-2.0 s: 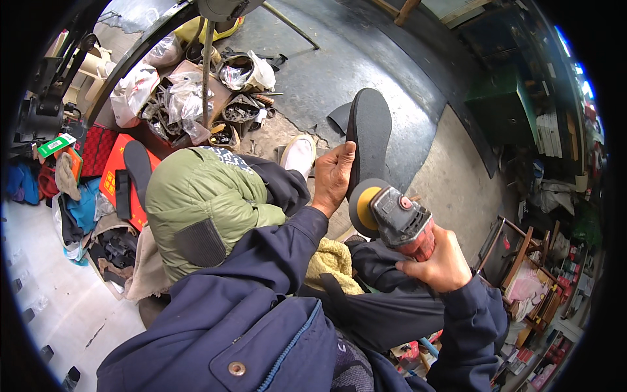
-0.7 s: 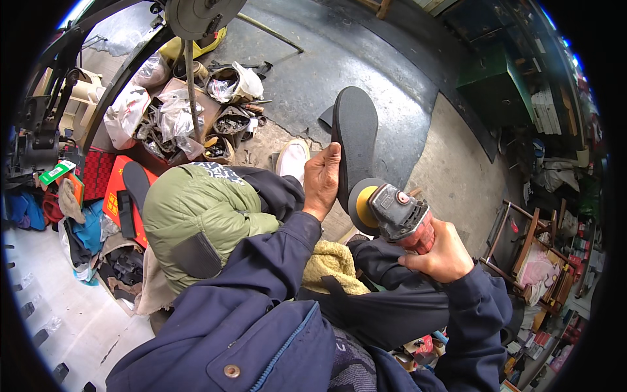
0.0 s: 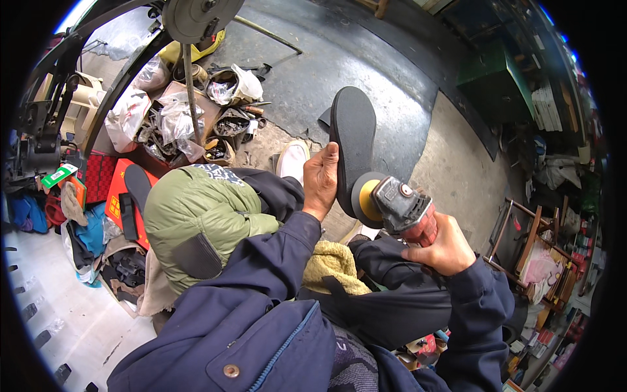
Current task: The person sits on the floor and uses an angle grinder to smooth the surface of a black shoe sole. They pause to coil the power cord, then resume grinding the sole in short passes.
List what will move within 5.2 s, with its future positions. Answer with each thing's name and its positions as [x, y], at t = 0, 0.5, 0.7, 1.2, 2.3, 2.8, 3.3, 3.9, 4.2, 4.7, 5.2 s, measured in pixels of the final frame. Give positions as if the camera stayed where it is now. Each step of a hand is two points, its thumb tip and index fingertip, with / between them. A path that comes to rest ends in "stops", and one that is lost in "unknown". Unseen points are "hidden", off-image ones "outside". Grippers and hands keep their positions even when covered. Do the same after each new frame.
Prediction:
red and grey angle grinder: [402, 210] [411, 220] [405, 217] [392, 220] [384, 226] [381, 219] [377, 230] [393, 218] [400, 217] [403, 206] [393, 219]
right hand: [405, 251]/[406, 225] [412, 263]/[414, 237] [407, 260]/[410, 234] [397, 263]/[402, 231] [396, 268]/[401, 237] [396, 262]/[402, 231] [395, 270]/[402, 237] [407, 260]/[409, 230] [407, 256]/[412, 230] [409, 247]/[412, 226] [406, 260]/[409, 231]

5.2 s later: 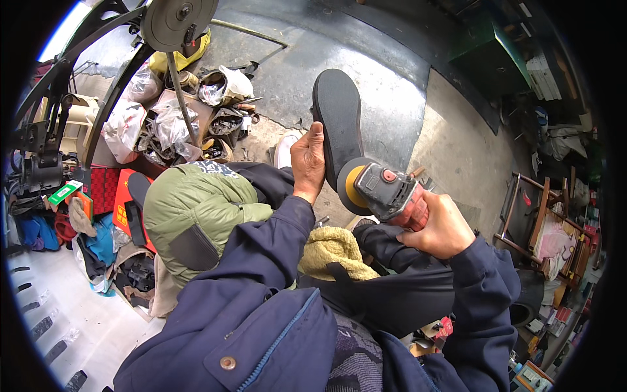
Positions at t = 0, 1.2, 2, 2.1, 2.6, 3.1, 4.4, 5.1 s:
red and grey angle grinder: [389, 196] [408, 222] [404, 209] [411, 209] [408, 205] [411, 196] [391, 204] [402, 198]
right hand: [406, 237]/[408, 208] [422, 254]/[425, 222] [422, 243]/[425, 213] [426, 244]/[431, 218] [421, 241]/[425, 216] [424, 234]/[425, 210] [414, 241]/[415, 208] [416, 237]/[420, 212]

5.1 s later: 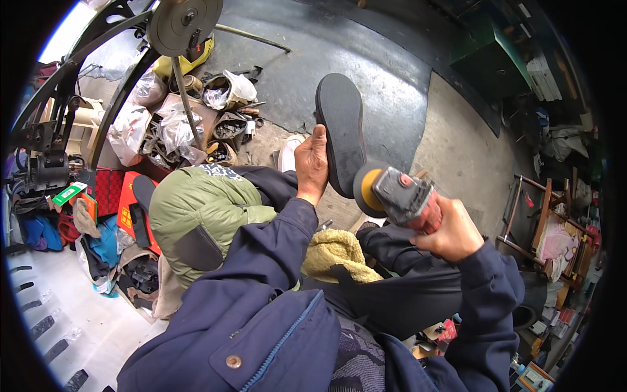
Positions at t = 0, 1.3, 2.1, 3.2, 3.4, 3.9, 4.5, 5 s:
red and grey angle grinder: [404, 200] [387, 222] [436, 198] [470, 184] [470, 187] [473, 181] [453, 194] [403, 175]
small black rubber patch: [199, 248] [199, 248] [199, 248] [199, 242] [189, 243] [342, 171] [343, 168] [345, 177]
left hand: [320, 127]/[334, 145] [324, 127]/[336, 141] [314, 126]/[332, 143] [226, 246]/[180, 235] [209, 244]/[176, 233] [332, 166]/[330, 151] [329, 165]/[323, 185] [332, 173]/[326, 185]
right hand: [417, 239]/[422, 214] [411, 253]/[411, 219] [434, 241]/[436, 213] [458, 194]/[454, 176] [458, 197]/[454, 178] [446, 207]/[453, 184] [445, 234]/[448, 210] [423, 219]/[420, 190]

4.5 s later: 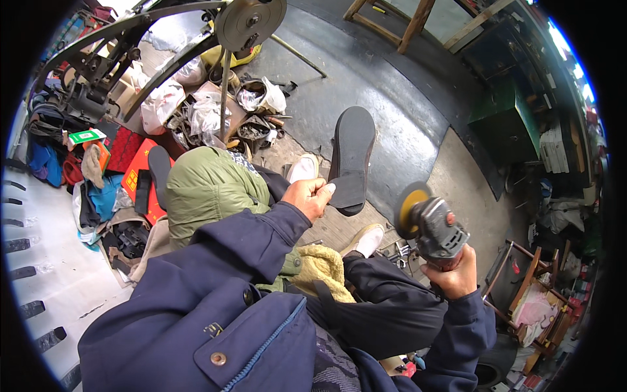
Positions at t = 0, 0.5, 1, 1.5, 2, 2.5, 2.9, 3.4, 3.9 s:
red and grey angle grinder: [438, 234] [397, 209] [397, 209] [395, 209] [398, 212] [415, 241] [410, 233] [417, 231] [403, 220]
small black rubber patch: [347, 190] [348, 199] [349, 201] [349, 201] [351, 200] [357, 198] [355, 213] [354, 211] [355, 200]
left hand: [335, 185]/[326, 201] [336, 192]/[328, 202] [338, 194]/[331, 202] [337, 194]/[329, 202] [337, 194]/[327, 206] [351, 193]/[337, 199] [348, 195]/[339, 203] [348, 200]/[338, 194] [342, 186]/[340, 194]
right hand: [424, 268]/[431, 247] [406, 250]/[410, 226] [407, 250]/[412, 227] [407, 248]/[412, 228] [406, 251]/[411, 232] [413, 276]/[418, 254] [408, 271]/[412, 247] [414, 269]/[418, 247] [408, 257]/[412, 233]

